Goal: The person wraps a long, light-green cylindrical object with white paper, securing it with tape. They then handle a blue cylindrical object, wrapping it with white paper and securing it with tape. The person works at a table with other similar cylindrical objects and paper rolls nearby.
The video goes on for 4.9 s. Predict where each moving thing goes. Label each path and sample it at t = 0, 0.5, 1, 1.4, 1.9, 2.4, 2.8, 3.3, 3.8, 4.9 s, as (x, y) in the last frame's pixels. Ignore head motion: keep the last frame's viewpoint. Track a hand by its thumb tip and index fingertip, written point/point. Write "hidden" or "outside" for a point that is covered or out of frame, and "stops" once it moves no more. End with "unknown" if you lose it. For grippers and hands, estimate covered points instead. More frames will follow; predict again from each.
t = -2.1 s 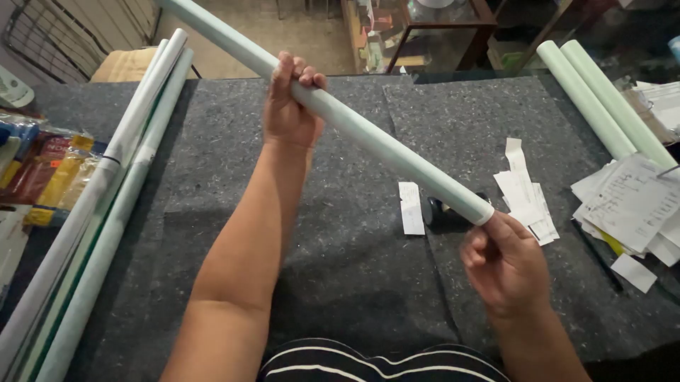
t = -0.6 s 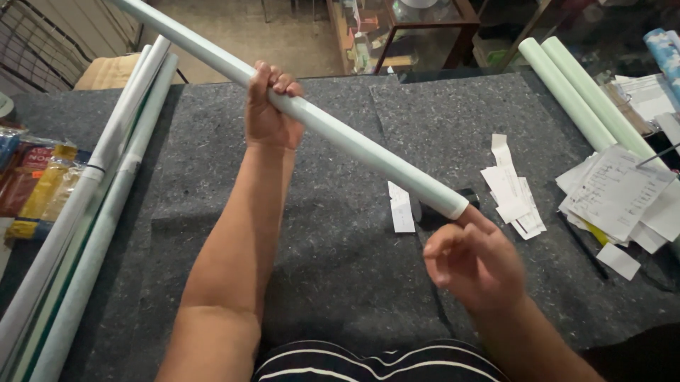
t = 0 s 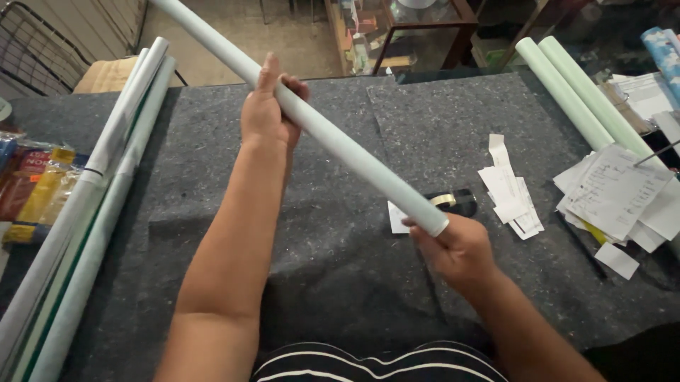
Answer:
long pale green paper roll: (285, 99) (292, 98) (297, 102) (290, 105) (312, 90) (277, 100) (277, 108) stops
left hand: (272, 55)/(272, 72) (289, 62)/(289, 68) (300, 75)/(294, 84) (292, 78)/(287, 84) (298, 62)/(305, 74) (246, 49)/(251, 60) (269, 60)/(264, 61) (257, 60)/(251, 75) (267, 63)/(258, 76) (246, 57)/(242, 79)
right hand: (415, 234)/(409, 221) (388, 251)/(386, 237) (404, 254)/(396, 220) (391, 247)/(404, 251) (418, 223)/(413, 236) (433, 215)/(408, 212) (395, 249)/(421, 241) (431, 234)/(405, 209) (401, 265)/(430, 251) (417, 225)/(407, 226)

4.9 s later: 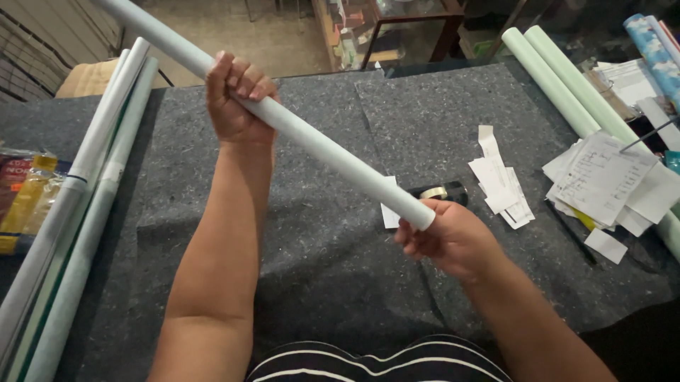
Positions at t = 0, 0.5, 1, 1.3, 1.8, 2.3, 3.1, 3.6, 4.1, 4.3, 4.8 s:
long pale green paper roll: (260, 105) (260, 103) (265, 105) (270, 105) (268, 103) (271, 98) (312, 135) (313, 143) (295, 137) (291, 138) (288, 141)
left hand: (227, 56)/(225, 78) (232, 50)/(223, 66) (237, 49)/(227, 66) (243, 50)/(233, 68) (240, 49)/(231, 66) (245, 39)/(236, 51) (277, 149)/(284, 144) (312, 151)/(306, 147) (295, 144)/(287, 138) (288, 146)/(281, 139) (286, 145)/(279, 142)
right hand: (409, 219)/(399, 222) (411, 223)/(406, 233) (412, 224)/(405, 230) (421, 224)/(409, 229) (415, 224)/(413, 230) (418, 222)/(406, 230) (544, 157)/(579, 127) (523, 182)/(532, 165) (530, 194)/(529, 181) (519, 196)/(511, 194) (509, 199)/(501, 196)

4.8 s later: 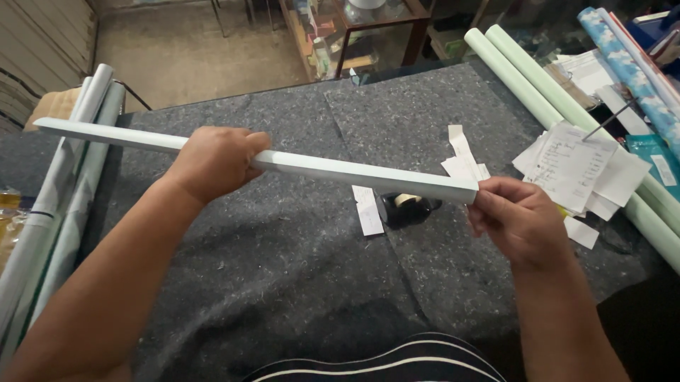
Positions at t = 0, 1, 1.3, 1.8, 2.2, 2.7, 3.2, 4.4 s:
long pale green paper roll: (257, 158) (223, 148) (225, 151) (234, 159) (242, 168) (236, 160) (251, 175) (262, 182)
left hand: (257, 161)/(250, 159) (233, 158)/(233, 159) (235, 168)/(240, 169) (246, 177)/(253, 177) (246, 180)/(248, 167) (251, 170)/(252, 158) (250, 178)/(252, 179) (267, 199)/(268, 196)
right hand: (478, 197)/(470, 195) (475, 186)/(480, 182) (463, 176)/(476, 177) (453, 193)/(456, 176) (446, 189)/(443, 168) (459, 198)/(440, 173) (451, 202)/(444, 177) (499, 182)/(486, 182)

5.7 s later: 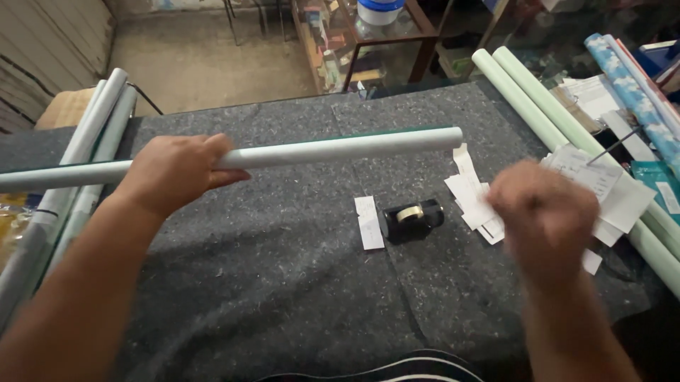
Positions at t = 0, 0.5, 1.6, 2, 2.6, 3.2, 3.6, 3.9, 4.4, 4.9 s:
long pale green paper roll: (218, 161) (237, 175) (230, 162) (232, 180) (240, 164) (246, 184) (273, 182) (273, 182) (275, 189) (292, 184)
white paper strip: (369, 223) (369, 223) (369, 223) (369, 223) (369, 223) (369, 223) (369, 223) (369, 223) (359, 219) (338, 167)
left hand: (246, 176)/(221, 163) (246, 200)/(234, 192) (260, 178)/(239, 166) (257, 209)/(239, 189) (272, 173)/(239, 164) (271, 198)/(257, 187) (287, 197)/(278, 182) (289, 196)/(280, 180) (304, 198)/(285, 182) (309, 196)/(296, 151)
right hand: (493, 189)/(505, 222) (453, 199)/(459, 172) (459, 182)/(450, 167) (454, 215)/(444, 181) (463, 193)/(455, 179) (478, 174)/(475, 173) (494, 202)/(493, 196) (415, 236)/(407, 233) (372, 241)/(373, 238) (361, 180)/(365, 184)

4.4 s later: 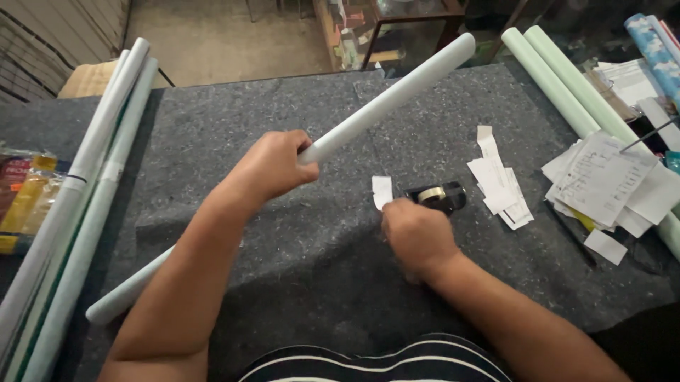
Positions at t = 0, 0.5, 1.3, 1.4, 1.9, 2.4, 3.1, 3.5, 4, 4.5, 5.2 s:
long pale green paper roll: (297, 163) (316, 158) (338, 173) (344, 179) (359, 186) (360, 187) (355, 190) (351, 190) (336, 179) (316, 184) (303, 192)
white paper strip: (382, 195) (371, 138) (365, 163) (373, 167) (389, 174) (389, 177) (382, 182) (385, 179) (375, 164) (363, 165) (359, 168)
left hand: (326, 173)/(307, 157) (332, 171)/(321, 125) (336, 187)/(362, 151) (336, 193)/(365, 158) (351, 201)/(382, 168) (353, 201)/(382, 157) (373, 191)/(371, 176) (375, 187)/(374, 183) (362, 183)/(359, 177) (355, 181)/(347, 177) (349, 183)/(342, 180)
right hand: (390, 220)/(392, 218) (386, 156)/(389, 161) (371, 165)/(377, 169) (375, 173)/(378, 173) (379, 187)/(384, 169) (396, 182)/(393, 171) (387, 185)/(386, 172) (383, 183)/(379, 171) (401, 171)/(398, 160) (464, 190)/(464, 179) (460, 192)/(456, 192)

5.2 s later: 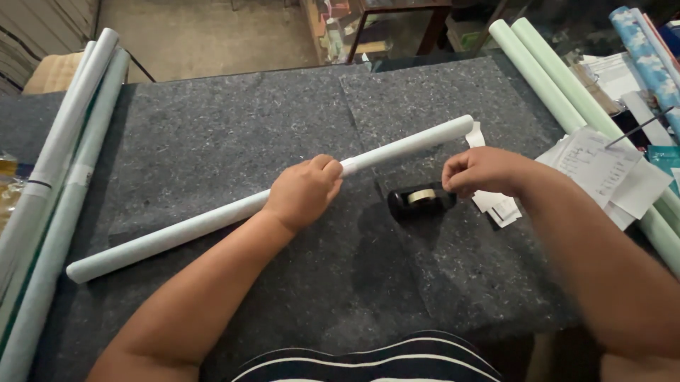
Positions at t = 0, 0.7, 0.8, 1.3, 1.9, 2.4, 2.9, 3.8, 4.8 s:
long pale green paper roll: (290, 192) (287, 193) (287, 193) (288, 192) (292, 190) (296, 184) (298, 183) (294, 185) (301, 178)
black tape dispenser: (421, 202) (421, 203) (422, 202) (422, 201) (424, 207) (405, 225) stops
left hand: (338, 182)/(330, 178) (338, 184)/(330, 179) (338, 185)/(329, 179) (338, 182)/(329, 178) (340, 184)/(331, 178) (335, 178)/(335, 174) (337, 172)/(337, 172) (340, 170)/(338, 171) (343, 169)/(335, 150)
right hand: (450, 189)/(446, 189) (444, 179)/(453, 181) (449, 179)/(452, 181) (447, 189)/(447, 187) (444, 184)/(442, 181) (374, 160)/(374, 158) (355, 157)/(356, 155) (350, 153)/(364, 161) (359, 161)/(392, 169)

